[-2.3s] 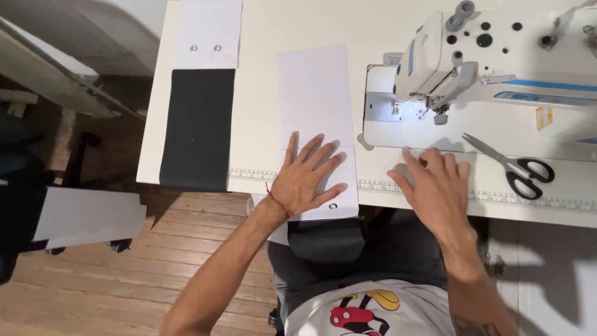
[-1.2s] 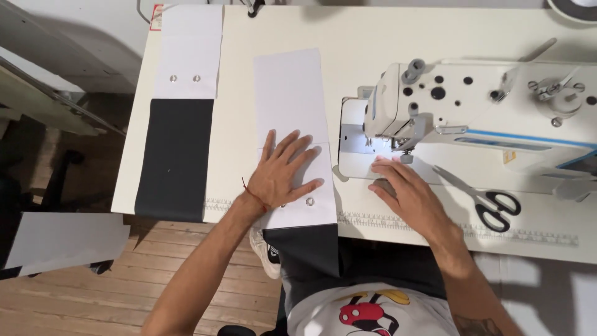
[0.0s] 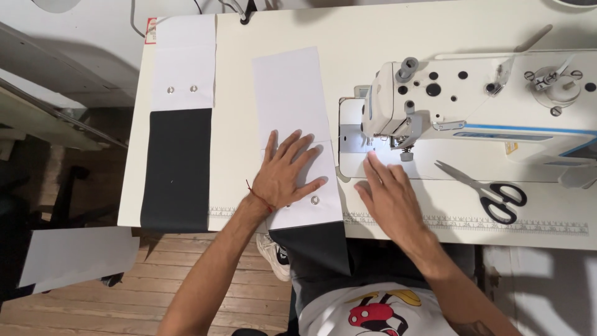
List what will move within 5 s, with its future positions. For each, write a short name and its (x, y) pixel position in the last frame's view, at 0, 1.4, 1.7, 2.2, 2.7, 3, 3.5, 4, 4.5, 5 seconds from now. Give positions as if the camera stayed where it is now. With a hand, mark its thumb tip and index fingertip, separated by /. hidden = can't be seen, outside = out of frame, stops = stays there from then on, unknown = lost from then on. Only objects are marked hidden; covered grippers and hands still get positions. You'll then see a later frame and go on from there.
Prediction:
white and black fabric strip with eyelets: (298, 159) (300, 160) (300, 159) (300, 160) (317, 170) (326, 164) (331, 156) stops
left hand: (325, 181)/(319, 150) (327, 181)/(321, 149) (326, 182)/(320, 150) (324, 181)/(319, 148) (343, 195)/(341, 158) (351, 189)/(351, 153) (357, 178)/(357, 142) (357, 177)/(358, 141) (358, 177)/(358, 144) (361, 181)/(363, 140)
right hand: (356, 187)/(364, 162) (374, 156)/(371, 151) (386, 152)/(394, 170) (423, 120)/(423, 126) (346, 252)/(338, 225) (356, 243)/(347, 223) (362, 231)/(352, 210) (362, 229)/(353, 208) (359, 229)/(352, 213) (406, 143)/(405, 138)

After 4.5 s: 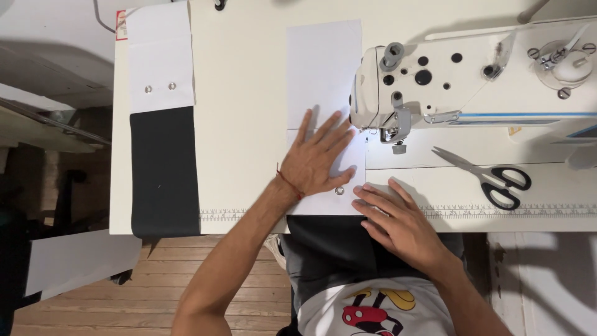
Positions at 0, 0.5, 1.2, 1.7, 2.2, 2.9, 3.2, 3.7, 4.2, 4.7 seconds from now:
left hand: (356, 169)/(354, 133) (359, 173)/(360, 129) (361, 170)/(361, 125) (357, 169)/(357, 127) (356, 170)/(357, 127) (357, 172)/(358, 130) (358, 171)/(357, 129) (359, 168)/(357, 126) (367, 192)/(360, 135) (367, 212)/(360, 131)
right hand: (359, 224)/(352, 207) (405, 129)/(404, 124) (445, 142)/(460, 127) (547, 176)/(586, 157) (555, 176)/(561, 156) (550, 181)/(587, 165) (377, 266)/(385, 242) (358, 278)/(374, 284) (352, 275)/(380, 283) (352, 280)/(384, 286)

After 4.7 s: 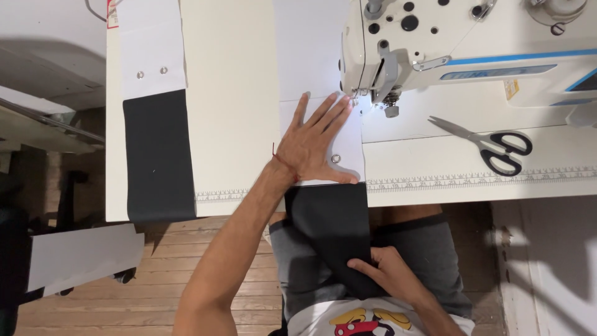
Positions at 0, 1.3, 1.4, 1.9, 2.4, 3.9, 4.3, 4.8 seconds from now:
white and black fabric strip with eyelets: (323, 126) (323, 111) (324, 110) (324, 102) (322, 95) (320, 90) (318, 89) (313, 88)
left hand: (359, 186)/(349, 104) (357, 159)/(348, 92) (357, 157)/(346, 91) (357, 148)/(349, 79) (353, 142)/(344, 80) (351, 113)/(354, 77) (348, 108)/(346, 78) (346, 106)/(352, 70)
right hand: (350, 262)/(382, 266) (348, 202)/(359, 169) (347, 202)/(358, 168) (343, 192)/(359, 157) (337, 185)/(362, 145) (340, 182)/(360, 143) (507, 132)/(525, 121) (518, 136)/(570, 110)

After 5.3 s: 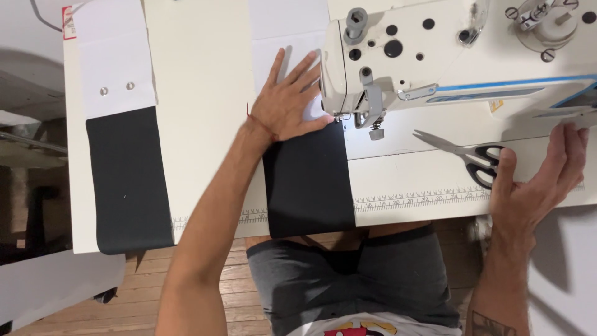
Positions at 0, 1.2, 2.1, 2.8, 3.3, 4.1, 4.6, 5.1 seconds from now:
black-handled scissors: (466, 155) (466, 155) (466, 155) (466, 155) (466, 155) (466, 155) (467, 153) (458, 165)
left hand: (333, 119)/(323, 85) (366, 123)/(321, 71) (371, 121)/(320, 69) (369, 119)/(321, 68) (374, 121)/(320, 68) (307, 118)/(268, 78) (305, 117)/(270, 114) (287, 126)/(241, 92)
right hand: (507, 152)/(559, 126) (513, 161)/(554, 146) (512, 159)/(554, 143) (513, 144)/(541, 132) (509, 148)/(561, 125) (385, 115)/(387, 96) (486, 165)/(494, 146) (474, 191)/(490, 149)

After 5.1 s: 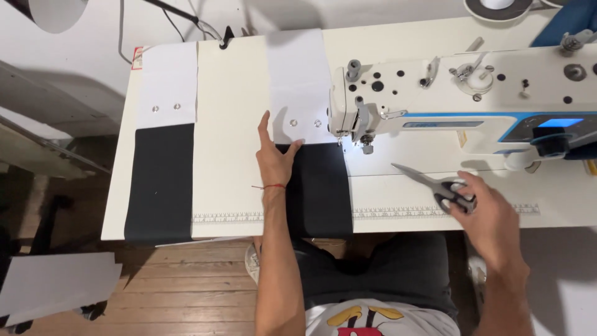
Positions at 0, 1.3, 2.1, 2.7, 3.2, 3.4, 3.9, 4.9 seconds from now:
white and black fabric strip with eyelets: (307, 131) (246, 153) (243, 153) (240, 160) (241, 160) (240, 160) (257, 193) outside
black-handled scissors: (437, 187) (307, 211) (305, 189) (278, 154) (301, 132) (300, 153) (319, 189) (407, 163)
left hand: (299, 142)/(266, 114) (244, 182)/(200, 158) (243, 188)/(200, 165) (232, 198)/(190, 177) (231, 201)/(191, 182) (236, 204)/(197, 183) (279, 254)/(237, 228) outside/(299, 289)
right hand: (450, 209)/(461, 174) (310, 211)/(311, 236) (314, 184)/(307, 231) (268, 140)/(276, 169) (296, 124)/(292, 139) (299, 148)/(297, 164) (298, 212)/(314, 201) outside/(273, 298)

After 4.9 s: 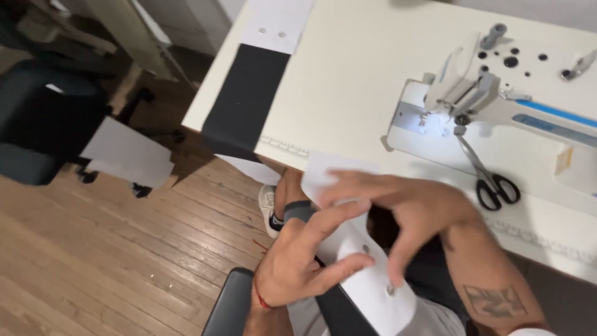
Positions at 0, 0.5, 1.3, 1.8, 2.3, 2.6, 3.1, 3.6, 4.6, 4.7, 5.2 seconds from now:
white and black fabric strip with eyelets: (364, 261) (419, 284) (364, 144) (383, 121) (387, 114) (389, 105) (392, 104) (391, 105) stops
left hand: (369, 265)/(358, 204) (268, 290)/(267, 286) (385, 52)/(382, 49) (401, 142)/(411, 115) (403, 137)/(414, 114) (405, 132)/(411, 115) (407, 130)/(420, 111) (406, 134)/(412, 117) (411, 132)/(412, 118) (416, 134)/(417, 126) (408, 130)/(411, 119)
right hand: (401, 284)/(327, 206) (536, 267)/(497, 246) (400, 193)/(387, 197) (392, 200)/(399, 181) (388, 205)/(396, 182) (385, 189)/(396, 175) (384, 184)/(396, 172) (386, 188)/(392, 175) (417, 143)/(424, 146) (415, 145)/(422, 147) (423, 128)/(425, 142)

